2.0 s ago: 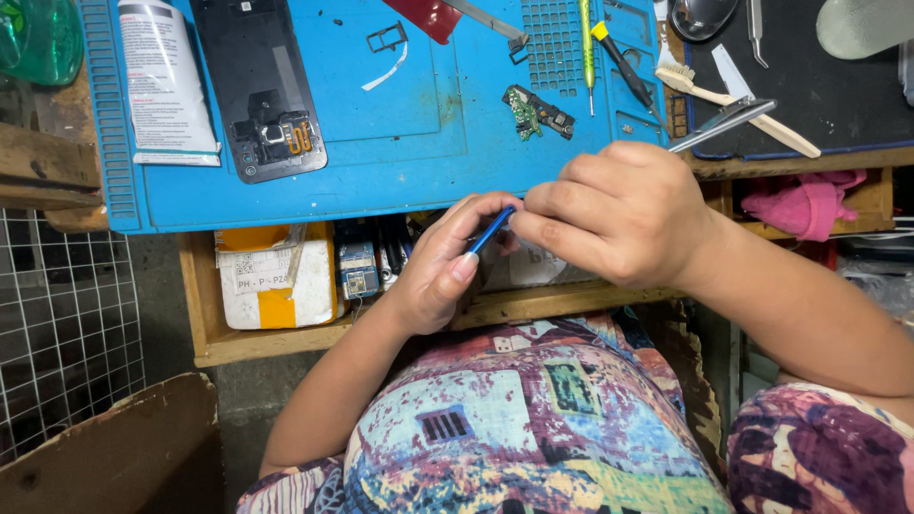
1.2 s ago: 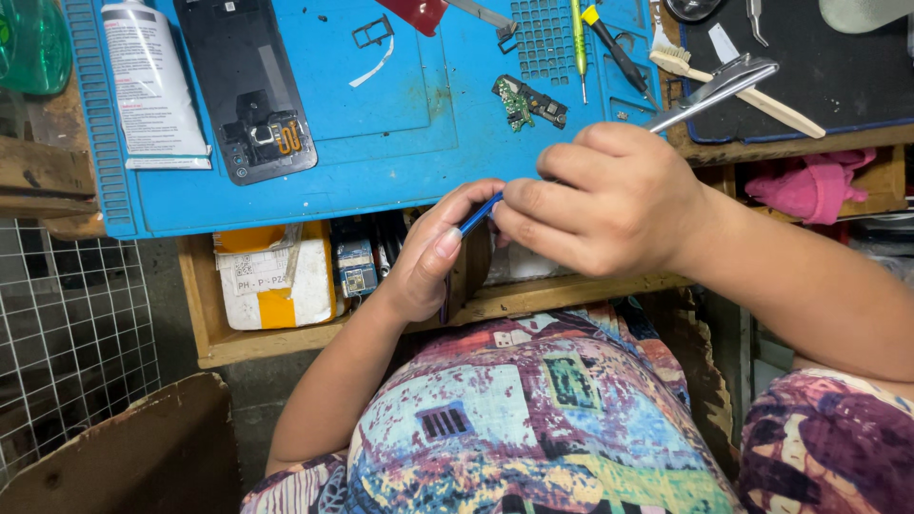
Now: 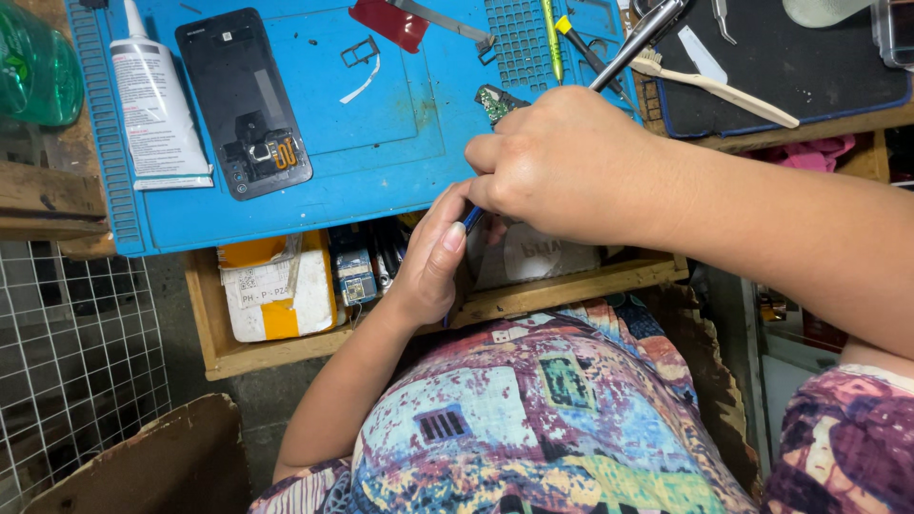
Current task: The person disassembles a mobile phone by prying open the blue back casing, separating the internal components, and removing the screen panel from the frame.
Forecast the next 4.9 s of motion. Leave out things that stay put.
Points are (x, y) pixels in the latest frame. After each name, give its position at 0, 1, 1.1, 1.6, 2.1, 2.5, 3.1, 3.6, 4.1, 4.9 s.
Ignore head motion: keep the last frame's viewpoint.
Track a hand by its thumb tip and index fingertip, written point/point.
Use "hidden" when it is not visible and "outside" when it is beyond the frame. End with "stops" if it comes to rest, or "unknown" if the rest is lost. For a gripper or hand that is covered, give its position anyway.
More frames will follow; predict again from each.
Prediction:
blue phone with cracked screen: (470, 218) (473, 215) (470, 215) (473, 213) (470, 215) (471, 215) (469, 212) (488, 226) (487, 232) (501, 241)
flat metal pry tool: (607, 74) (619, 82) (614, 77) (633, 54) (621, 72) (617, 74) (630, 87) (639, 65) (635, 78) (627, 64)
left hand: (456, 230)/(499, 193) (460, 229)/(494, 189) (458, 230)/(492, 185) (454, 244)/(491, 186) (455, 243)/(490, 187) (455, 243)/(490, 187) (453, 237)/(488, 183) (479, 257)/(499, 193) (476, 266)/(503, 198) (494, 280)/(515, 208)
right hand: (503, 200)/(487, 193) (501, 198)/(493, 193) (497, 198)/(493, 194) (540, 182)/(502, 189) (524, 197)/(494, 200) (523, 196)/(492, 199) (519, 201)/(492, 190) (530, 196)/(518, 197) (537, 208)/(509, 209) (562, 220)/(525, 219)

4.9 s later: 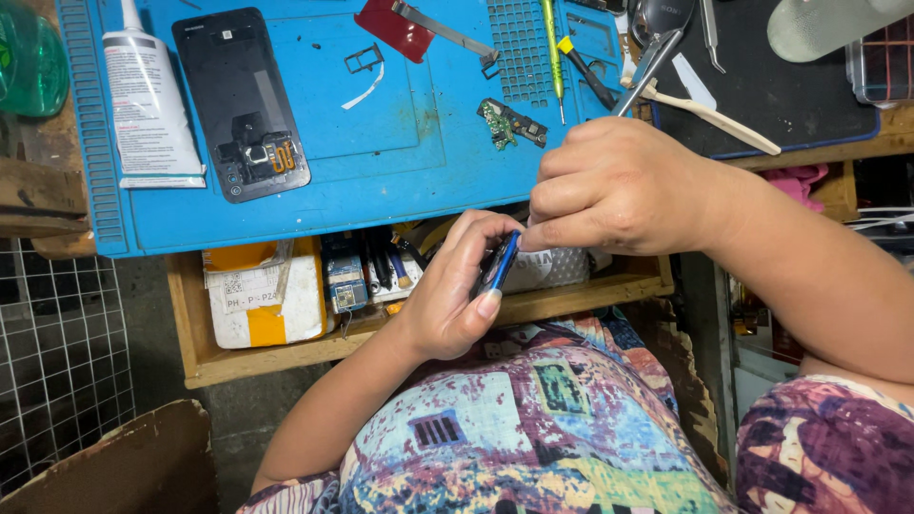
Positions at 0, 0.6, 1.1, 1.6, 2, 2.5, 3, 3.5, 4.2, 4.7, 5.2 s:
blue phone with cracked screen: (501, 261) (494, 260) (494, 255) (498, 251) (506, 253) (505, 259) (501, 251) (504, 254) (503, 256) (488, 249) (481, 258)
flat metal pry tool: (628, 100) (641, 138) (655, 178) (660, 156) (659, 129) (641, 106) (644, 140) (640, 106) (637, 105) (645, 123) (666, 128)
left hand: (496, 300)/(514, 228) (489, 297)/(510, 226) (486, 292)/(509, 225) (494, 289)/(513, 224) (501, 292)/(518, 220) (503, 288)/(516, 217) (499, 284)/(515, 217) (505, 281)/(511, 212) (499, 284)/(512, 218) (480, 281)/(502, 213) (466, 285)/(496, 223)
right hand: (562, 243)/(526, 241) (554, 247)/(524, 242) (537, 244)/(518, 244) (540, 248)/(523, 236) (556, 247)/(552, 237) (548, 237)/(532, 234) (557, 251)/(553, 238) (554, 234)/(533, 226) (543, 232)/(534, 232) (535, 231)/(525, 226) (552, 228)/(527, 227)

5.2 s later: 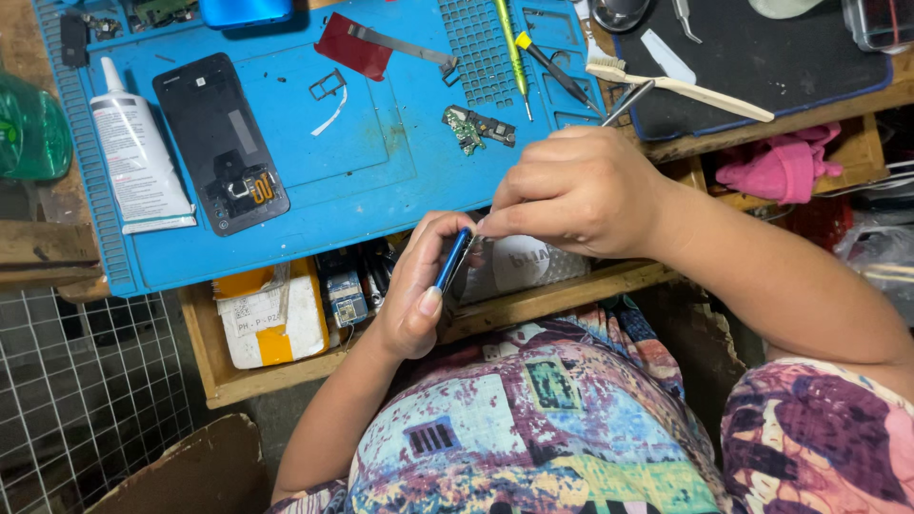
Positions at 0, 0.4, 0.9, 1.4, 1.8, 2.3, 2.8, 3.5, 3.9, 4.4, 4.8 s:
blue phone with cracked screen: (454, 264) (455, 276) (450, 281) (425, 296) (435, 319) (378, 263) (366, 175) (367, 176) (382, 179) (348, 150) (345, 144)
flat metal pry tool: (614, 114) (594, 128) (584, 136) (578, 185) (579, 211) (585, 162) (593, 95) (580, 89) (586, 66) (850, 67) (848, 58)
left hand: (434, 295)/(472, 227) (431, 314)/(477, 235) (418, 316)/(477, 243) (375, 300)/(446, 232) (380, 311)/(453, 262) (290, 307)/(410, 220) (296, 181)/(409, 111) (294, 197)/(414, 121) (322, 231)/(421, 134) (275, 165)/(344, 49) (296, 172)/(335, 56)
right hand: (517, 227)/(490, 231) (508, 239)/(487, 240) (505, 254)/(488, 250) (486, 259)/(475, 259) (492, 277)/(483, 276) (491, 212)/(475, 211) (470, 137)/(457, 143) (461, 155)/(449, 156) (451, 162)/(442, 142) (698, 3)/outside (716, 9)/outside

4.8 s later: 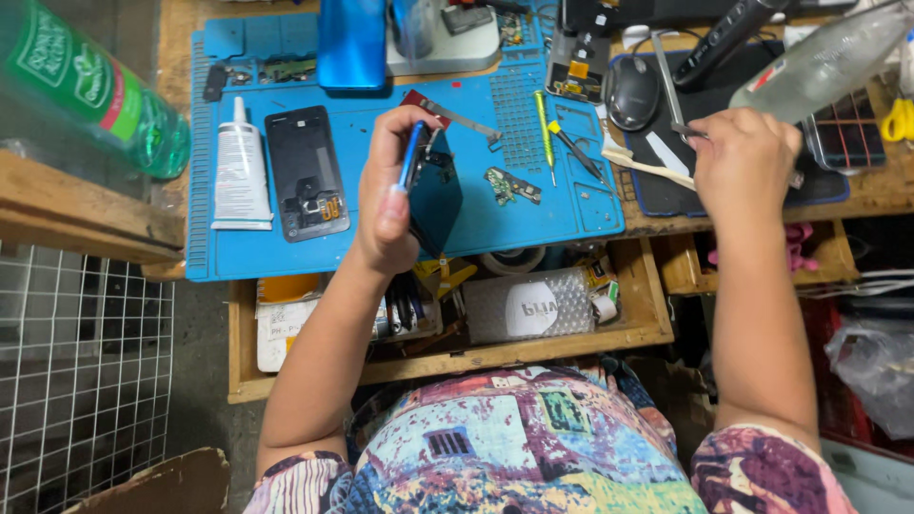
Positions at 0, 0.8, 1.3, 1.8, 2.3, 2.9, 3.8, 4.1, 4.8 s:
blue phone with cracked screen: (428, 186) (426, 173) (418, 168) (420, 167) (423, 182) (420, 179) (407, 177) (407, 182) (397, 188)
flat metal pry tool: (793, 177) (737, 146) stops
left hand: (401, 196)/(428, 129) (412, 192)/(421, 108) (414, 194)/(420, 118) (422, 204)/(427, 128) (433, 243)/(426, 134) (439, 229)/(418, 127) (389, 212)/(391, 113) (389, 218)/(393, 111) (374, 218)/(395, 112)
right hand: (696, 135)/(693, 122) (432, 234)/(426, 149) (428, 225)/(435, 158) (434, 228)/(430, 159) (438, 233)/(429, 160) (467, 226)/(482, 92) (712, 173)/(712, 160) (627, 211)/(627, 209) (540, 329)/(535, 305)

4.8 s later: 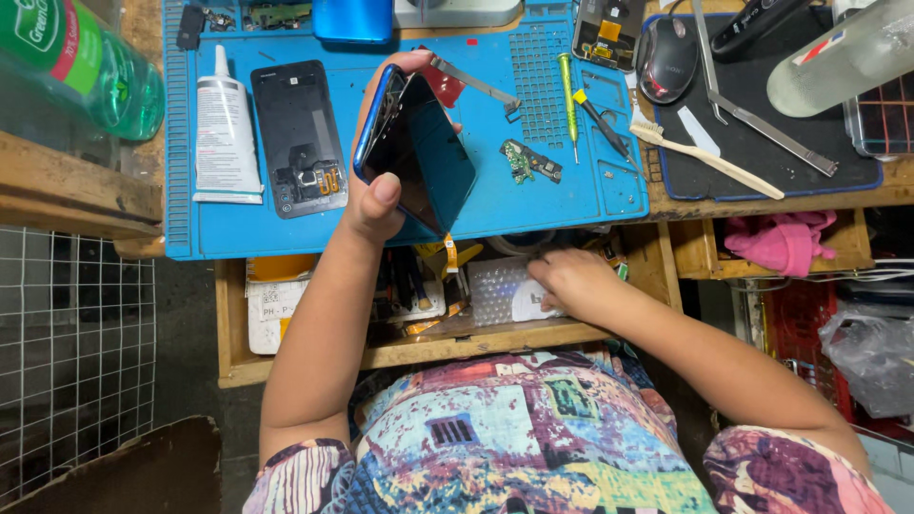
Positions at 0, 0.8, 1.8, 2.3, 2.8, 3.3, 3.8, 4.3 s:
blue phone with cracked screen: (417, 151) (419, 173) (416, 182) (429, 190) (431, 168) (419, 161) (380, 137) (357, 124)
white printed plastic card: (531, 298) (526, 139) (518, 168) (523, 192) (510, 166) (506, 168) (497, 153) (489, 139)
left hand: (392, 186)/(416, 60) (373, 206)/(439, 125) (373, 222)/(441, 144) (405, 229)/(471, 157) (419, 214)/(475, 130) (395, 199)/(448, 112) (337, 161)/(364, 53) (245, 115)/(304, 22)
right hand: (545, 306)/(542, 281) (507, 158)/(521, 139) (498, 192)/(507, 171) (512, 199)/(500, 184) (510, 175)/(506, 160) (512, 178)/(502, 162) (489, 182)/(491, 151) (474, 166)/(472, 144)

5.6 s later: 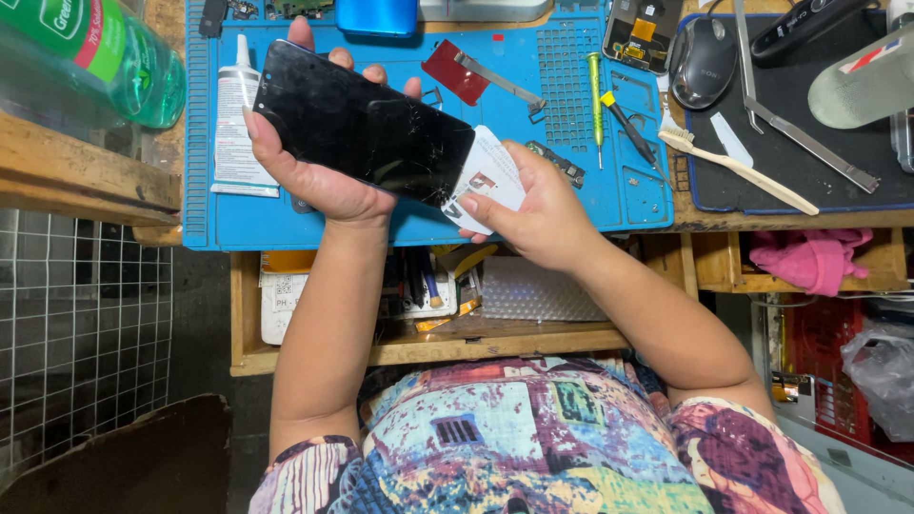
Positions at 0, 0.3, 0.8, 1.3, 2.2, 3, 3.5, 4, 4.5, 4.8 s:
blue phone with cracked screen: (364, 126) (359, 124) (338, 128) (344, 152) (486, 109) (473, 178) (414, 199) (416, 200) (428, 197) (432, 197)
white printed plastic card: (483, 180) (481, 181) (478, 172) (490, 160) (613, 20) (473, 136) (380, 173) (391, 167) (427, 172) (434, 168)
left hand: (243, 123)/(303, 35) (244, 128)/(292, 36) (229, 148)/(255, 55) (320, 256)/(249, 116) (480, 233)/(484, 165) (480, 215)/(444, 183) (412, 205)/(381, 188) (418, 206)/(387, 187) (432, 211)/(386, 184) (430, 209)/(381, 183)
right hand: (467, 202)/(464, 170) (462, 199)/(463, 170) (457, 183)/(457, 163) (489, 153)/(482, 133) (555, 47)/outside (478, 162)/(483, 126) (415, 180)/(404, 156) (425, 184)/(415, 154) (453, 188)/(441, 167) (451, 181)/(434, 165)

